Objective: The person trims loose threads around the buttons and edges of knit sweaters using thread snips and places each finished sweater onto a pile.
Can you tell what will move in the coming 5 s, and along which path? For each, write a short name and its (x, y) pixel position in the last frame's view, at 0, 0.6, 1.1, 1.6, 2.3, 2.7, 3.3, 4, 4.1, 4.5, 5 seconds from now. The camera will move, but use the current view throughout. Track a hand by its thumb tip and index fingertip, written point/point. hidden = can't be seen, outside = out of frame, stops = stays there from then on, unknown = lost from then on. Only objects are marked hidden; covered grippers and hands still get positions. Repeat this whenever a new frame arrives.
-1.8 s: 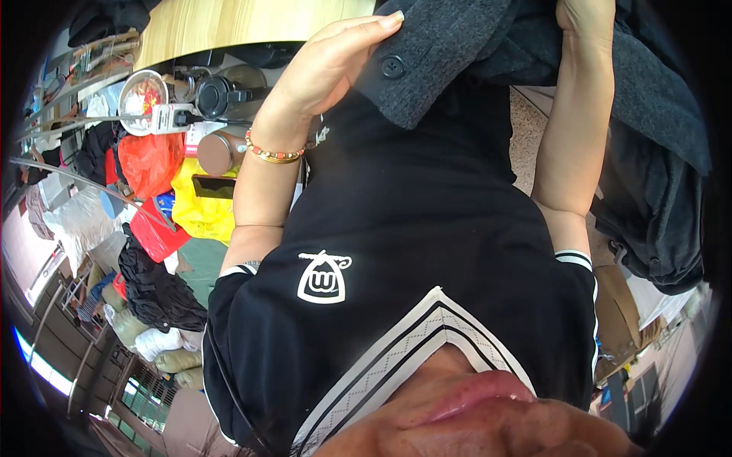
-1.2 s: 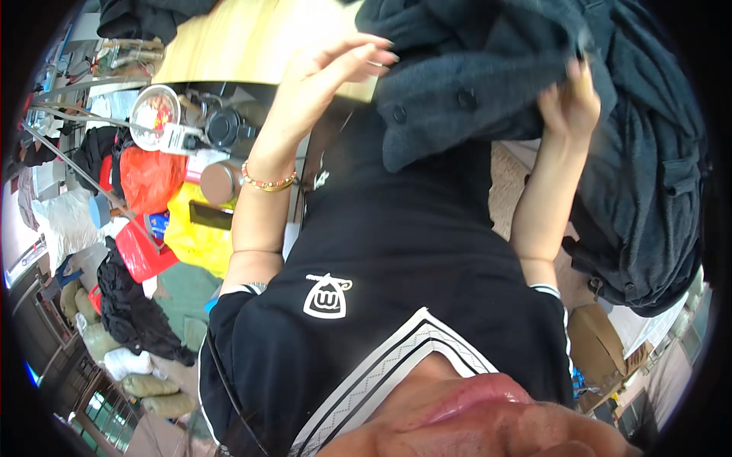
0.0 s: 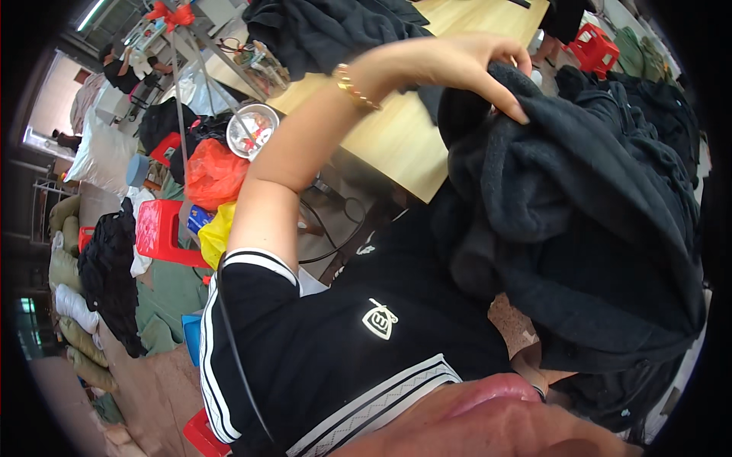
dark gray buttoned knit sweater: (566, 211) (540, 228) (544, 239) (405, 97) (431, 78) stops
dark gray buttoned knit sweater: hidden hidden hidden hidden (634, 213) (635, 206) (576, 202) (493, 182) (479, 179) (488, 192) (508, 211)
metal thread snips: hidden hidden hidden (626, 245) (652, 235) (598, 234) (473, 232) (660, 224) (649, 228) (588, 247) (474, 272)
left hand: (515, 107)/(516, 83) (415, 136)/(445, 117) (505, 192)/(511, 178) unknown
right hand: (605, 311)/(610, 277) (617, 271)/(615, 241) (649, 271)/(649, 245) (634, 237)/(633, 212) (652, 231)/(664, 228) (658, 214)/(659, 215) (449, 253)/(452, 227) (657, 226)/(668, 221) (641, 213)/(661, 219) (633, 184)/(637, 167) (466, 282)/(457, 251)

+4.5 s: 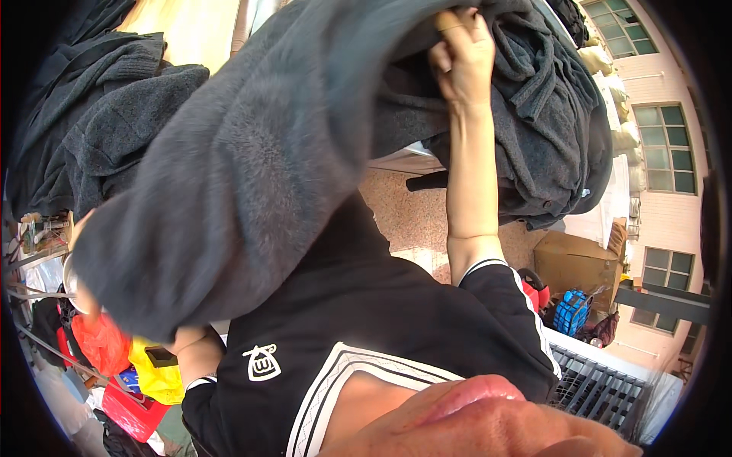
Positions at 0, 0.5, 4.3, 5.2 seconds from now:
dark gray buttoned knit sweater: (257, 160) (307, 143) (222, 156) (221, 153)
metal thread snips: (423, 111) (319, 235) hidden (279, 53)
left hand: (140, 228)/(157, 201) (311, 118)/(307, 65) (128, 197)/(132, 164) (160, 231)/(165, 206)
right hand: (436, 11)/outside (320, 251)/(287, 231) unknown

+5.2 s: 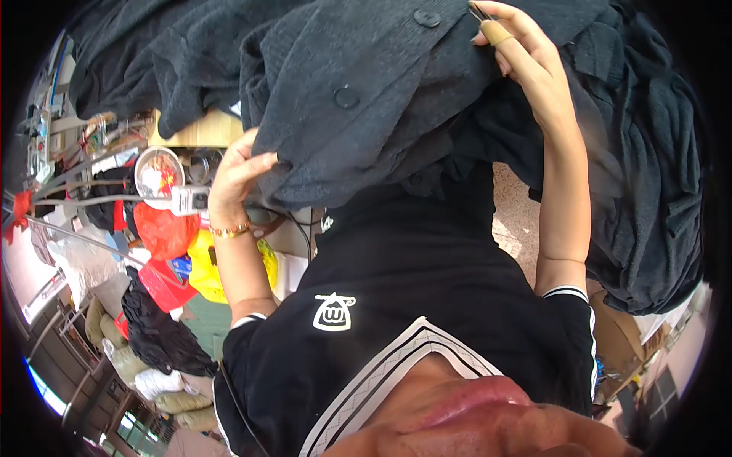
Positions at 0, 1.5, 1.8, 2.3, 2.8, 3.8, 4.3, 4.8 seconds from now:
dark gray buttoned knit sweater: (372, 97) (365, 113) (362, 114) (364, 105) (369, 102) (495, 57) (430, 85) (430, 92)
metal thread snips: (482, 16) (365, 144) (340, 145) (331, 146) (380, 151) (522, 73) (475, 57) (451, 51)
left hand: (269, 158)/(281, 128) (268, 106)/(298, 90) (276, 107)/(310, 85) (273, 103)/(312, 84) (276, 121)/(278, 109) (535, 202)/(534, 249) (417, 66)/(430, 42) (409, 76)/(430, 54)
right hand: (492, 22)/(479, 7) (358, 149)/(347, 115) (335, 158)/(316, 126) (330, 156)/(312, 130) (368, 160)/(360, 128) (513, 93)/(522, 64) (465, 62)/(474, 37) (453, 61)/(450, 34)

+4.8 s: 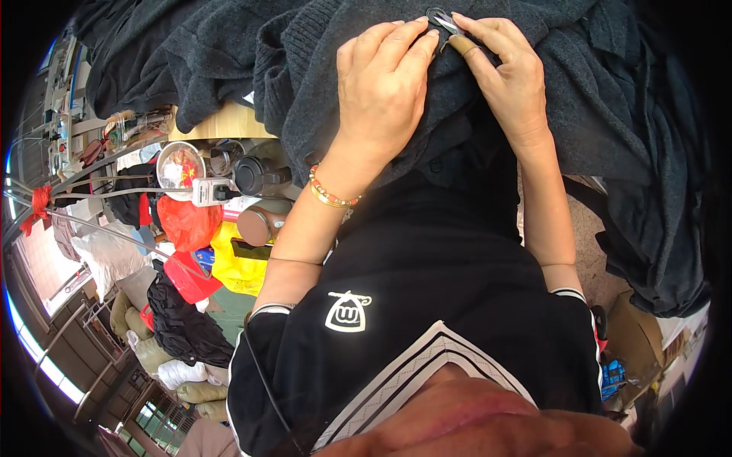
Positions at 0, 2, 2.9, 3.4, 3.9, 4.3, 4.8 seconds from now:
dark gray buttoned knit sweater: (440, 74) (431, 72) (386, 100) (373, 117) (369, 129) (539, 134) outside
metal thread snips: (457, 31) (504, 11) (527, 48) (511, 80) (488, 68) hidden hidden
left hand: (418, 59)/(435, 35) (394, 93)/(413, 72) (378, 209)/(357, 217) (362, 157)/(375, 177) (84, 152)/(138, 93) unknown
right hand: (460, 41)/(454, 14) (507, 21)/(510, 3) (530, 64)/(531, 38) (513, 93)/(509, 65) (459, 80)/(460, 57) unknown

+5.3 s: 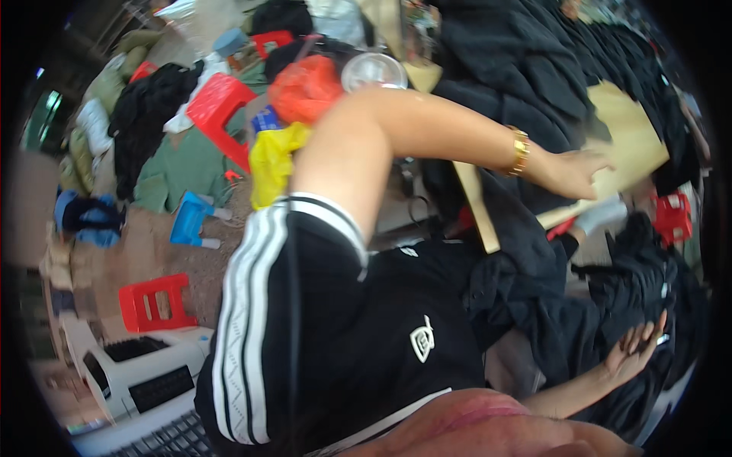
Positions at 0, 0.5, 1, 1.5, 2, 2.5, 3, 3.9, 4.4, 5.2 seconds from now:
dark gray buttoned knit sweater: hidden (629, 384) (629, 384) (632, 364) (590, 359) (538, 287) (515, 295) (503, 254) (500, 256) (518, 300)
metal thread snips: hidden (628, 394) (650, 391) (617, 390) (571, 383) (509, 369) (524, 389) hidden hidden (548, 399)
left hand: (596, 195)/(616, 172) (447, 242)/(452, 266) (249, 94)/(229, 135) (461, 193)/(494, 245) (610, 291)/(590, 311) (576, 155)/(575, 133) (572, 164)/(594, 166) (481, 61)/(486, 58) (503, 80)/(512, 88) (571, 334)/(584, 318)
right hand: (658, 332)/(663, 310) (636, 385)/(641, 365) (652, 381)/(659, 380) (657, 356)/(652, 369) (525, 317)/(529, 315) (491, 368)/(499, 343) (505, 384)/(516, 366) (582, 372)/(587, 362) (572, 371)/(578, 363) (543, 384)/(550, 377)

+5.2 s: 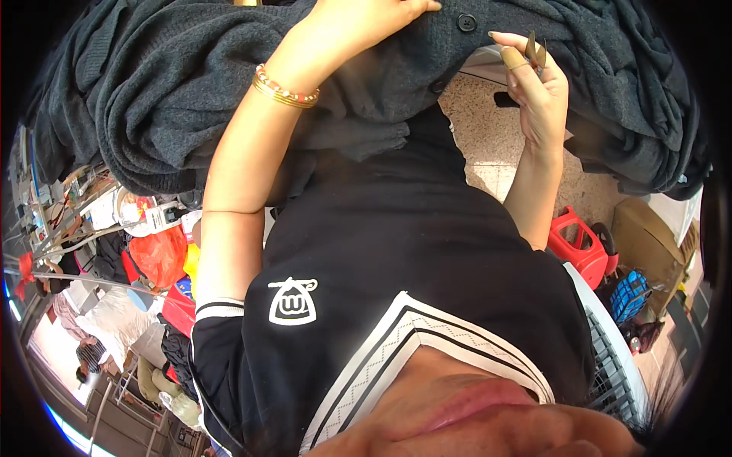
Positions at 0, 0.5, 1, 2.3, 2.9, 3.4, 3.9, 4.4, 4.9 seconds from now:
dark gray buttoned knit sweater: (320, 91) (185, 125) (202, 148) (249, 113) (267, 96) (415, 115) (350, 97) (318, 111) (115, 123)
metal thread snips: (536, 55) (441, 26) (326, 68) hidden hidden hidden hidden outside outside
right hand: (506, 54)/(498, 37) (406, 37)/(393, 20) (307, 96)/(304, 72) (521, 6)/outside (559, 7)/(538, 1) unknown

